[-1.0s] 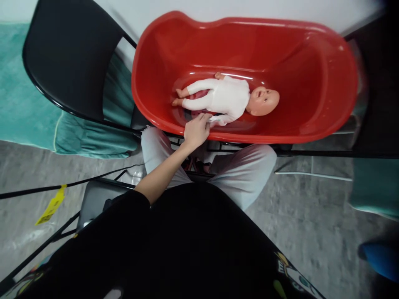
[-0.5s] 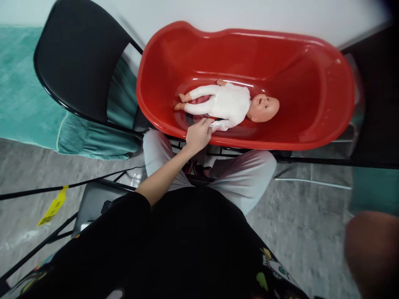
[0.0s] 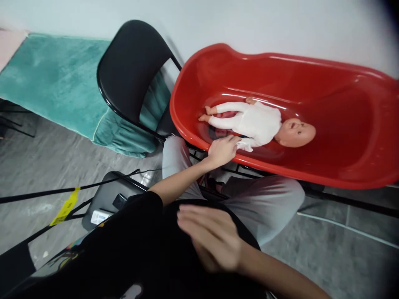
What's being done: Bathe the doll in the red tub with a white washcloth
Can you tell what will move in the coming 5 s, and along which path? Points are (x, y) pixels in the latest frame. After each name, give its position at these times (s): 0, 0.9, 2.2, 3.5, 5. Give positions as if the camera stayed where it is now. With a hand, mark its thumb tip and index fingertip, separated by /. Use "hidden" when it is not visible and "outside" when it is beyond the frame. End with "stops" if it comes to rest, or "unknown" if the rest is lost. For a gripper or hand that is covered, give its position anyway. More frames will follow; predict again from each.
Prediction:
white washcloth: (244, 145) (246, 144) (247, 146) (250, 143) (330, 131)
left hand: (236, 144)/(242, 140) (238, 144)/(243, 139) (239, 146)/(244, 142) (241, 148)/(250, 137) (242, 147)/(244, 148)

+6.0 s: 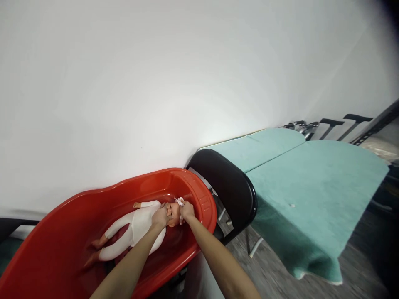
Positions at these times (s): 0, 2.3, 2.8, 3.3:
white washcloth: (180, 205) (134, 207) hidden hidden
left hand: (171, 216)/(169, 203) (110, 276)/(117, 280) (111, 280)/(121, 273) (109, 278)/(118, 275)
right hand: (176, 206)/(177, 204) (136, 211)/(138, 207) unknown

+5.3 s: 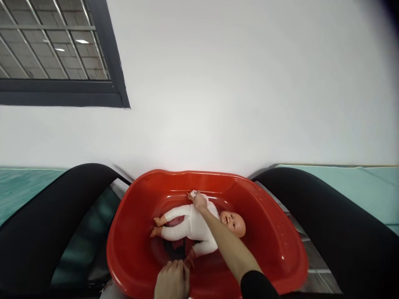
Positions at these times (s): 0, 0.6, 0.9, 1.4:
white washcloth: hidden (218, 241) (230, 274) (233, 276)
left hand: (181, 267)/(184, 272) (183, 266)/(184, 272) (197, 259)/(196, 246) (201, 249)/(206, 222)

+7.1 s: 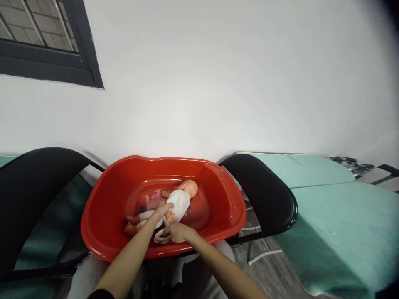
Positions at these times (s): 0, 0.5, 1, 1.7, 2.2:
white washcloth: hidden (165, 235) (176, 235) (188, 240) (187, 240)

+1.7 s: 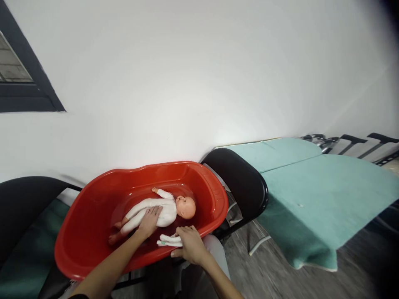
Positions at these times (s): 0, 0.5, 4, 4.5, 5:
white washcloth: (170, 241) (170, 241) (167, 222) (153, 187) (150, 189)
left hand: (154, 224)/(162, 208) (161, 217)/(164, 203) (147, 236)/(149, 237) (143, 240)/(149, 239) (147, 241)/(150, 240)
right hand: (169, 256)/(175, 239) (170, 256)/(176, 239) (167, 212)/(169, 214) (155, 184)/(155, 184) (153, 189)/(151, 189)

